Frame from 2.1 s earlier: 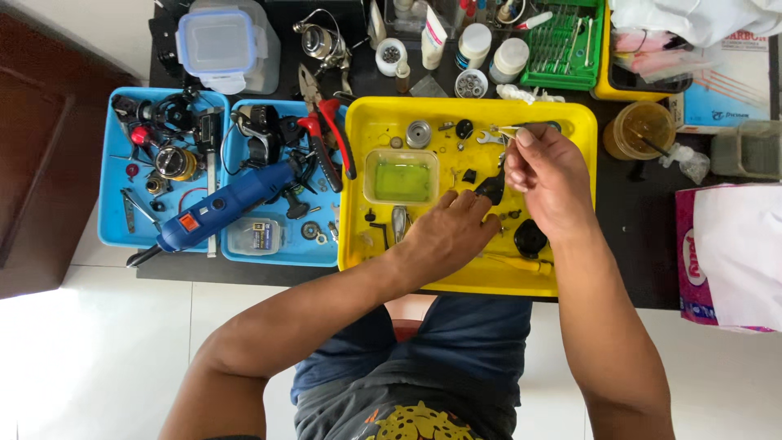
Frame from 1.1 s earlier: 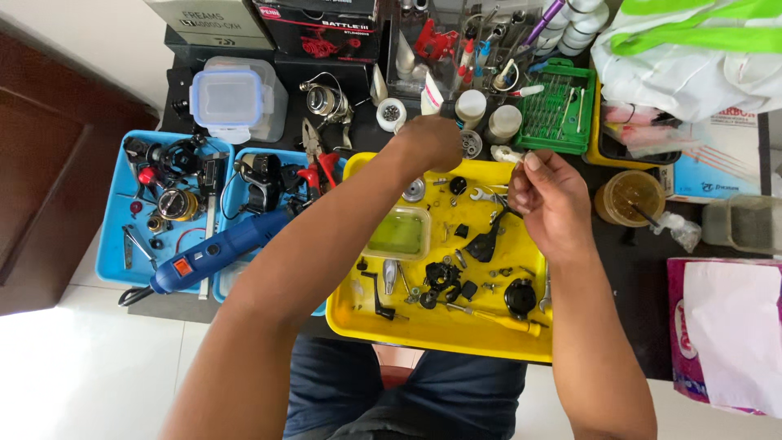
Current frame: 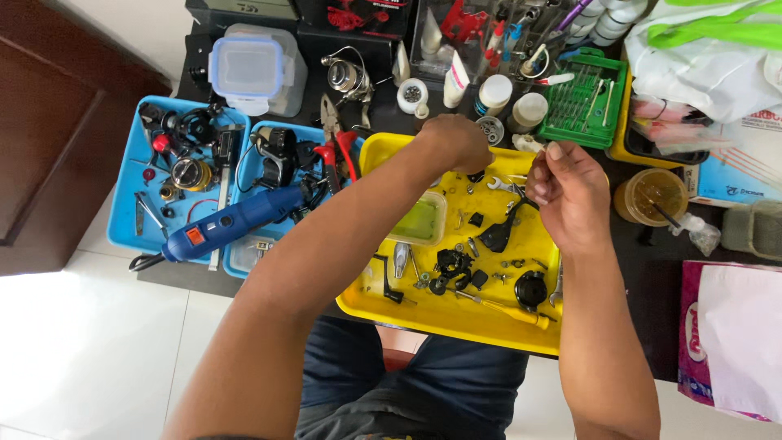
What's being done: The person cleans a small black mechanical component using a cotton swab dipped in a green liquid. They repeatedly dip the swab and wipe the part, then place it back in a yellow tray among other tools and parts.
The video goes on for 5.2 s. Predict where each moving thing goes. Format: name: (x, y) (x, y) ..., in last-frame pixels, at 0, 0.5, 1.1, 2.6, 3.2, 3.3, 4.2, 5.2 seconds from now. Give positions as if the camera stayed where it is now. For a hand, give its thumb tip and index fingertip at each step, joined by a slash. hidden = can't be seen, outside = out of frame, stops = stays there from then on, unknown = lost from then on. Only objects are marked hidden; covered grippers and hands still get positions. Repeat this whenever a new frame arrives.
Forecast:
cotton swab: (536, 145) (541, 142) (538, 143) (407, 240) (411, 238) (410, 239) (418, 248) (514, 202)
small clear plastic bag: hidden hidden hidden (373, 250) (378, 246) (381, 245) (374, 250) (487, 226)
left hand: (489, 151)/(459, 142) (478, 128)/(466, 134) (465, 125)/(468, 111) (367, 242)/(360, 238) (372, 237)/(364, 234) (376, 241)/(367, 235) (372, 244)/(362, 239) (464, 219)/(463, 212)
right hand: (550, 145)/(545, 154) (555, 142)/(551, 154) (551, 149)/(550, 157) (423, 245)/(425, 243) (424, 240)/(430, 241) (424, 240)/(429, 241) (434, 253)/(439, 270) (520, 218)/(513, 207)

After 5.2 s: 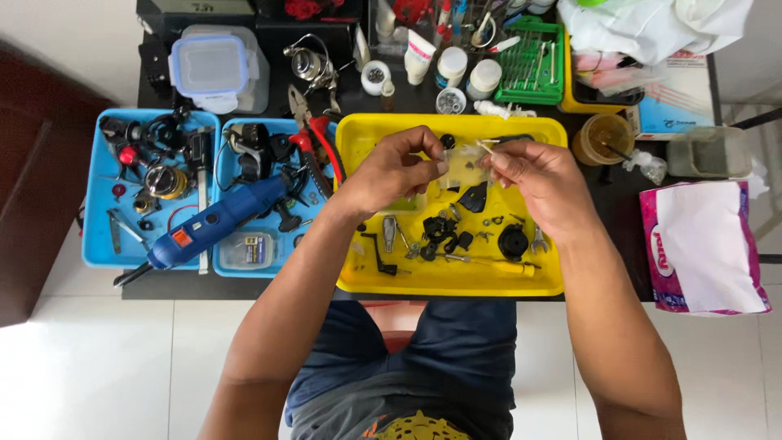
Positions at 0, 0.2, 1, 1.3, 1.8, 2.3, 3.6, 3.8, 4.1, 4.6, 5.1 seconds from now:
cotton swab: (485, 148) (484, 149) (519, 187) (459, 206) (455, 204) (471, 184) (412, 183) (408, 194) (395, 206) (389, 200) (397, 203)
small black reel body component: (439, 229) (439, 229) (439, 229) (439, 229) (446, 229) (426, 228) (386, 205) (382, 199) stops
small clear plastic bag: (466, 166) (464, 170) (511, 199) (508, 196) (502, 188) stops
left hand: (444, 168)/(441, 162) (437, 174)/(436, 169) (368, 206)/(369, 202) (414, 238)/(412, 219) (435, 244)/(431, 223) (438, 248)/(417, 219) (363, 185)/(374, 185) (353, 179)/(365, 172) (353, 178)/(371, 171) (360, 180)/(374, 174) (351, 182)/(373, 172)
right hand: (493, 162)/(485, 154) (497, 162)/(493, 159) (528, 193)/(531, 193) (483, 212)/(477, 212) (470, 212)/(466, 216) (479, 197)/(475, 201) (420, 192)/(416, 185) (424, 205)/(413, 195) (417, 209)/(413, 199) (406, 201)/(408, 199) (420, 209)/(416, 203)

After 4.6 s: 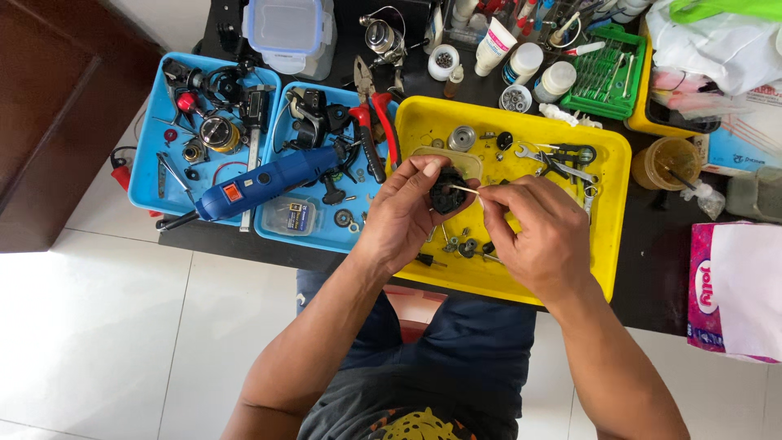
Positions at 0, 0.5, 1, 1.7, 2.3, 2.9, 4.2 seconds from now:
cotton swab: (466, 189) (475, 194) (509, 195) (588, 199) (568, 202) (558, 201) (505, 223)
small black reel body component: (447, 191) (447, 190) (448, 190) (514, 235) hidden hidden (467, 200)
left hand: (433, 165)/(447, 160) (430, 165)/(451, 158) (428, 169)/(452, 158) (529, 229)/(539, 229) (544, 259)/(548, 233) (529, 256)/(542, 227) (431, 163)/(471, 162)
right hand: (484, 194)/(486, 192) (498, 204)/(496, 197) (522, 201)/(525, 194) (608, 208)/(608, 200) (586, 206)/(587, 201) (572, 207)/(574, 201) (530, 232)/(532, 221)

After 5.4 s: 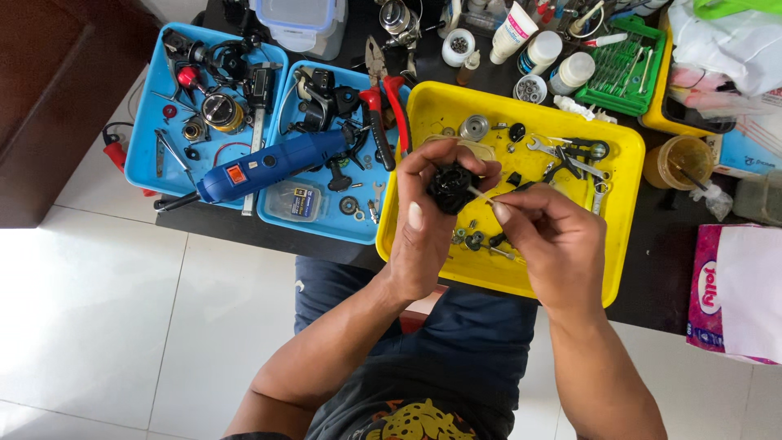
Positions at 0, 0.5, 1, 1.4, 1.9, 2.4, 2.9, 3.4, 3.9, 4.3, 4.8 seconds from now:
small black reel body component: (451, 187) (451, 179) (457, 183) (456, 182) (454, 179) (462, 183) (464, 184) (465, 185) (473, 193) (470, 196) (463, 193)
left hand: (421, 207)/(452, 150) (375, 175)/(439, 128) (389, 192)/(450, 131) (390, 195)/(451, 127) (368, 163)/(441, 119) (387, 157)/(452, 123) (390, 162)/(455, 124) (385, 157)/(457, 117) (389, 162)/(467, 118) (390, 168)/(466, 118) (381, 166)/(461, 113)
right hand: (498, 206)/(501, 203) (506, 218)/(506, 211) (507, 209)/(505, 208) (499, 214)/(494, 211) (501, 215)/(501, 207) (504, 200)/(500, 194) (495, 199)/(492, 193) (507, 206)/(508, 197) (517, 197)/(518, 190) (509, 198)/(511, 195) (525, 206)/(528, 199)

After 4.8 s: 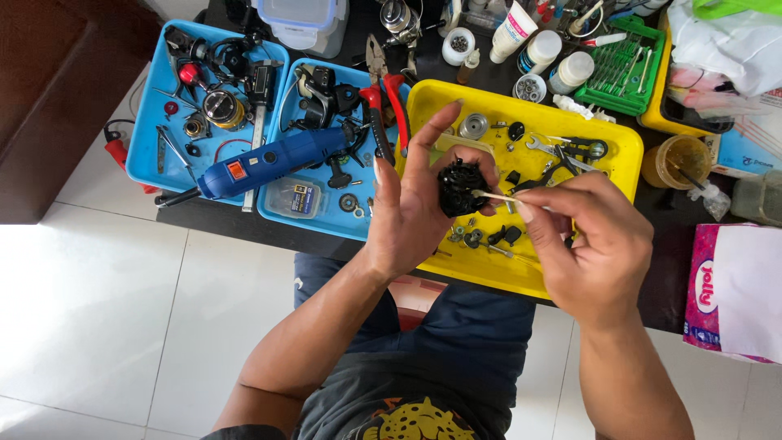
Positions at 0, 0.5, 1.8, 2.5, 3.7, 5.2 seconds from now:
cotton swab: (495, 196) (493, 193) (565, 182) (577, 202) (560, 207) (543, 215)
small black reel body component: (461, 187) (467, 191) (464, 197) (537, 233) (540, 238) (479, 181)
left hand: (379, 159)/(459, 108) (395, 173)/(465, 113) (464, 178)/(479, 140) (561, 240)/(559, 223) (558, 250)/(548, 231) (452, 161)/(471, 128)
right hand: (522, 200)/(525, 194) (516, 204)/(512, 195) (579, 187)/(580, 185) (591, 205)/(590, 202) (570, 212)/(579, 213) (539, 255)/(545, 225)

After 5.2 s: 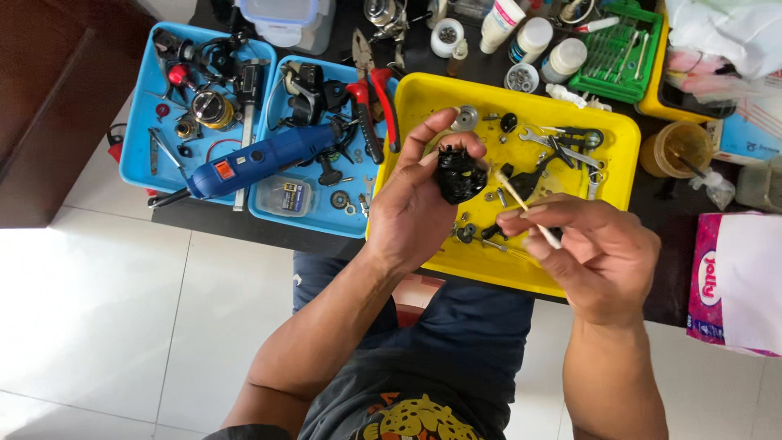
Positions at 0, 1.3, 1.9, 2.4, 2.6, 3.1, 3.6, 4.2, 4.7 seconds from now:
cotton swab: (525, 208) (479, 211) (479, 194) (483, 194) (484, 190) (486, 192) (485, 198) (483, 202) (493, 207)
left hand: (431, 155)/(450, 120) (416, 191)/(408, 105) (439, 181)/(425, 112) (451, 172)/(424, 110) (456, 178)/(433, 116) (457, 176)/(436, 117) (457, 176)/(435, 115) (445, 173)/(432, 114) (439, 174)/(432, 112)
right hand: (523, 248)/(528, 218) (494, 251)/(493, 236) (496, 224)/(493, 211) (500, 223)/(493, 215) (502, 224)/(492, 211) (499, 233)/(491, 214) (512, 231)/(500, 210) (502, 239)/(490, 216) (522, 238)/(519, 223)

